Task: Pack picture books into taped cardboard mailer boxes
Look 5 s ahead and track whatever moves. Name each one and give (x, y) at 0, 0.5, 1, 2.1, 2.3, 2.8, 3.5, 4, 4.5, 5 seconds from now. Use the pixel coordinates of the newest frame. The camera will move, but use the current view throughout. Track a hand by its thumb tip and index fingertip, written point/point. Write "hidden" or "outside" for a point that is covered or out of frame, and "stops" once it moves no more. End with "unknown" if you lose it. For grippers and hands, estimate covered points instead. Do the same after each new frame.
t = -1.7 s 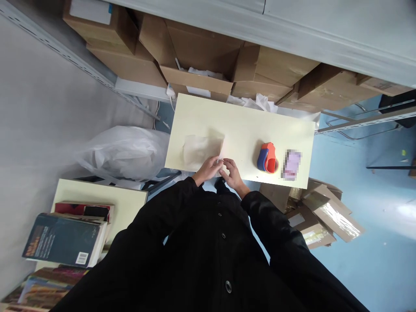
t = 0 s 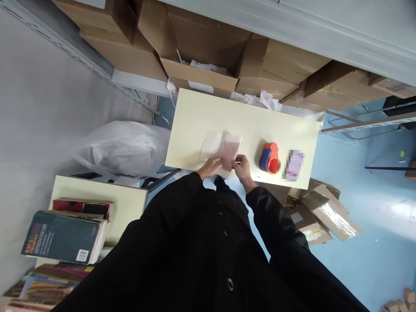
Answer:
small pink picture book: (229, 154) (217, 144) (212, 150) (212, 150) (209, 147) (191, 116) (188, 103) stops
translucent white wrapping sheet: (224, 152) (217, 143) (211, 152) (212, 151) (209, 148) (191, 117) (188, 105) stops
left hand: (221, 164)/(224, 161) (204, 153)/(209, 156) (201, 155)/(200, 161) (205, 157)/(202, 153) (203, 156)/(202, 155) unknown
right hand: (232, 162)/(235, 158) (210, 155)/(214, 150) (219, 159)/(222, 156) (218, 163)/(217, 154) (217, 161)/(215, 152) (198, 130)/(199, 123) (196, 122)/(201, 115) (216, 155)/(218, 152) (225, 165)/(223, 161) (228, 169)/(225, 165)

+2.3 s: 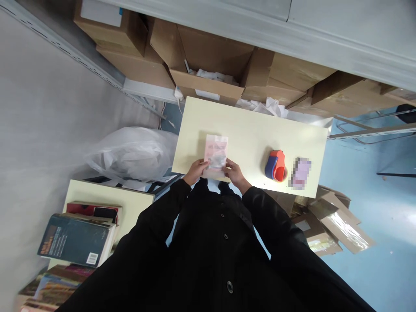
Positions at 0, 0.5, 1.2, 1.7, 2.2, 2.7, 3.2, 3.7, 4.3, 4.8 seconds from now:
small pink picture book: (216, 154) (198, 124) (195, 112) stops
translucent white wrapping sheet: (215, 156) (198, 126) (195, 113) stops
right hand: (223, 169)/(221, 159) (205, 138)/(206, 130) (202, 129)/(207, 122) (222, 162)/(223, 159) (231, 172)/(229, 169) (234, 177)/(231, 173) (211, 185)/(213, 183) (197, 195)/(200, 191) outside outside

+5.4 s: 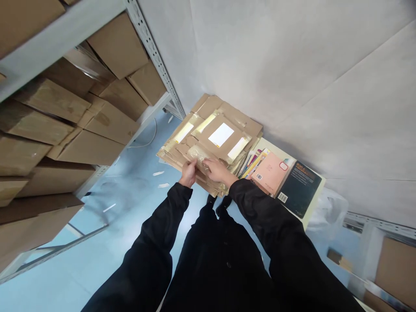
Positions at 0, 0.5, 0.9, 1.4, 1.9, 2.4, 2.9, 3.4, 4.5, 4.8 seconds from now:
small cardboard mailer box with white label: (216, 145) (204, 148) (205, 154) (233, 149) outside outside outside outside outside outside
left hand: (197, 158)/(195, 162) (181, 168)/(176, 164) (164, 166)/(147, 152) (143, 137)/(141, 114) (380, 301)/(375, 283) outside outside outside outside outside
right hand: (208, 172)/(201, 165) (228, 142)/(231, 123) (239, 144)/(239, 140) (345, 214)/(355, 194) outside outside outside outside outside outside

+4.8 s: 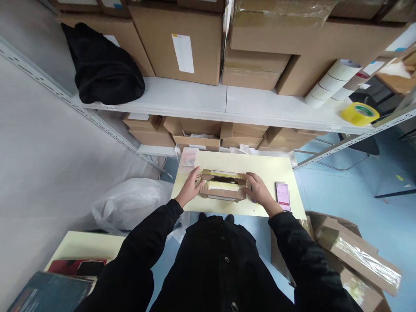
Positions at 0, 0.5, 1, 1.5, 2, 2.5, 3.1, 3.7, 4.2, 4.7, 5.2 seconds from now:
small cardboard mailer box with white label: (223, 185) (224, 184) (228, 183) (229, 188) (230, 189) (228, 191) (222, 197) (224, 196) (226, 197) (226, 198) (231, 197)
orange and blue tape dispenser: (256, 189) (256, 189) (256, 189) (256, 189) (258, 189) (244, 174) (231, 183) stops
left hand: (203, 182)/(200, 167) (205, 189)/(204, 173) (214, 190)/(212, 173) (215, 193)/(213, 179) (219, 198)/(221, 187) (220, 199)/(220, 186) (213, 177)/(215, 180) (208, 184)/(208, 187) (208, 185)/(208, 190) (211, 194)/(203, 180) (220, 199)/(216, 179)
right hand: (244, 188)/(242, 173) (245, 187)/(244, 174) (245, 184)/(248, 172) (244, 192)/(248, 179) (252, 198)/(257, 198) (253, 171)/(260, 180) (235, 176)/(245, 182) (232, 177)/(243, 183) stops

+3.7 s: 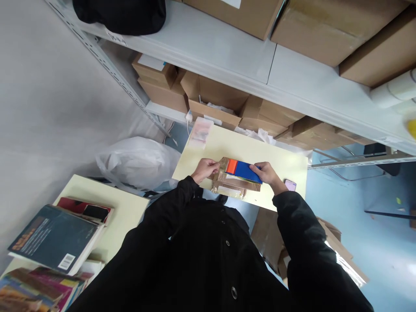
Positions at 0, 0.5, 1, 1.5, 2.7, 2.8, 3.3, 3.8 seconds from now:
small cardboard mailer box with white label: (234, 182) (234, 182) (234, 184) (238, 184) (244, 177) (244, 178) (242, 176) hidden
orange and blue tape dispenser: (243, 171) (244, 172) (245, 173) (257, 173) (309, 188) (312, 188) (313, 187) (305, 191)
left hand: (220, 166)/(219, 169) (219, 166)/(217, 171) (219, 175)/(213, 160) (228, 182)/(228, 162) (246, 200)/(252, 174) (249, 202)/(260, 181) (245, 201)/(259, 181) unknown
right hand: (250, 166)/(259, 175) (248, 167)/(257, 176) (249, 167)/(258, 176) (249, 166)/(255, 175) (274, 180)/(282, 181) (275, 177)/(281, 179) (275, 177)/(277, 177) (273, 182)/(275, 183)

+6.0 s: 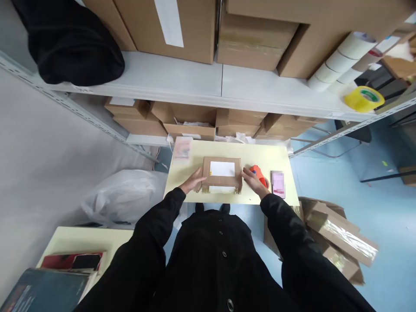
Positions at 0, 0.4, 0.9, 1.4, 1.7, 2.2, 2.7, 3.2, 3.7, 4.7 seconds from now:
small cardboard mailer box with white label: (222, 174) (221, 174) (225, 183) (225, 176) (225, 174) (224, 174) (223, 179) (223, 175) (225, 171) (229, 171)
left hand: (205, 180)/(203, 168) (200, 195)/(200, 187) (195, 178)/(195, 184) (200, 173)/(199, 166) (209, 192)/(209, 165) (209, 193)/(207, 164) (211, 201)/(208, 166) (213, 196)/(211, 163) (213, 192)/(212, 160) (215, 189)/(210, 159)
right hand: (241, 175)/(241, 169) (240, 195)/(242, 183) (249, 170)/(246, 169) (245, 170)/(246, 161) (240, 180)/(238, 164) (242, 180)/(240, 183) (239, 201)/(236, 188) (230, 180)/(229, 181) (241, 177)/(239, 174) (251, 176)/(247, 172)

